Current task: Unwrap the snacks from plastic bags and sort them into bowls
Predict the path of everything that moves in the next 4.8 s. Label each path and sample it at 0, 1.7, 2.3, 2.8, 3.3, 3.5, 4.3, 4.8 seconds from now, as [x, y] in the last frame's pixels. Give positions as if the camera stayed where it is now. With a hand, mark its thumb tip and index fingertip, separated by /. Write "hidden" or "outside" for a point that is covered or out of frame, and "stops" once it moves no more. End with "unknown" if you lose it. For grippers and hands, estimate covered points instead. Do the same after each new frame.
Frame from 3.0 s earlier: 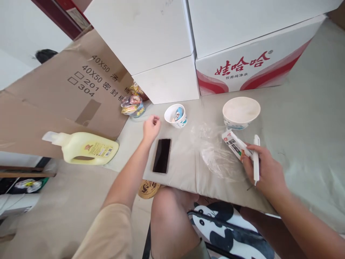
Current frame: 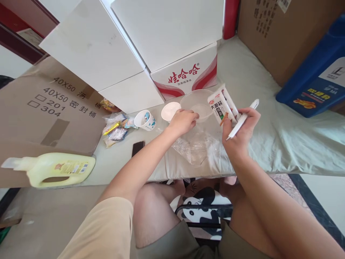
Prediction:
white snack packet: [222, 106] [209, 106] stops
white utility knife: [243, 119] [203, 128] [212, 140] [207, 149] [203, 148] [211, 143] [216, 140] [213, 136]
empty clear plastic bag: [195, 147] [195, 147] [190, 144] [185, 146] [178, 144] [187, 144] [187, 146] [183, 148]
left hand: [193, 121]/[198, 120] [151, 87]/[149, 81] [178, 149]/[182, 147] [178, 151]/[170, 150] [158, 141]/[153, 146] [163, 142]/[160, 146] [159, 144]/[158, 150] [159, 154]/[158, 156]
right hand: [228, 118]/[237, 109] [195, 127]/[197, 116] [202, 132]/[200, 126] [197, 153]/[199, 148] [198, 153]/[199, 152] [203, 144]/[205, 140] [207, 139]/[210, 133] [201, 137]/[206, 134]

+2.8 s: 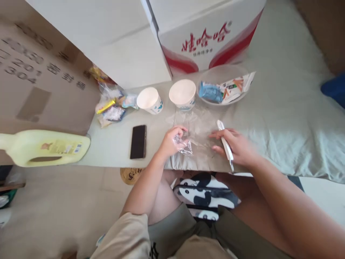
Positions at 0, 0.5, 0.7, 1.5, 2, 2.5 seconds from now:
white utility knife: [225, 145] [219, 142] [237, 140] [243, 136] [236, 130] [258, 126]
empty clear plastic bag: [195, 137] [187, 133] [197, 134] [198, 137] [190, 138] [198, 139]
left hand: [188, 142]/[178, 140] [164, 128]/[158, 134] [170, 129]/[166, 134] [167, 133]/[164, 139] [164, 143]/[162, 144] [169, 135]/[168, 134]
right hand: [211, 148]/[214, 142] [211, 146]/[212, 146] [224, 138]/[227, 134] [229, 133]/[234, 126] [219, 129]/[226, 126] [257, 128]/[249, 121]

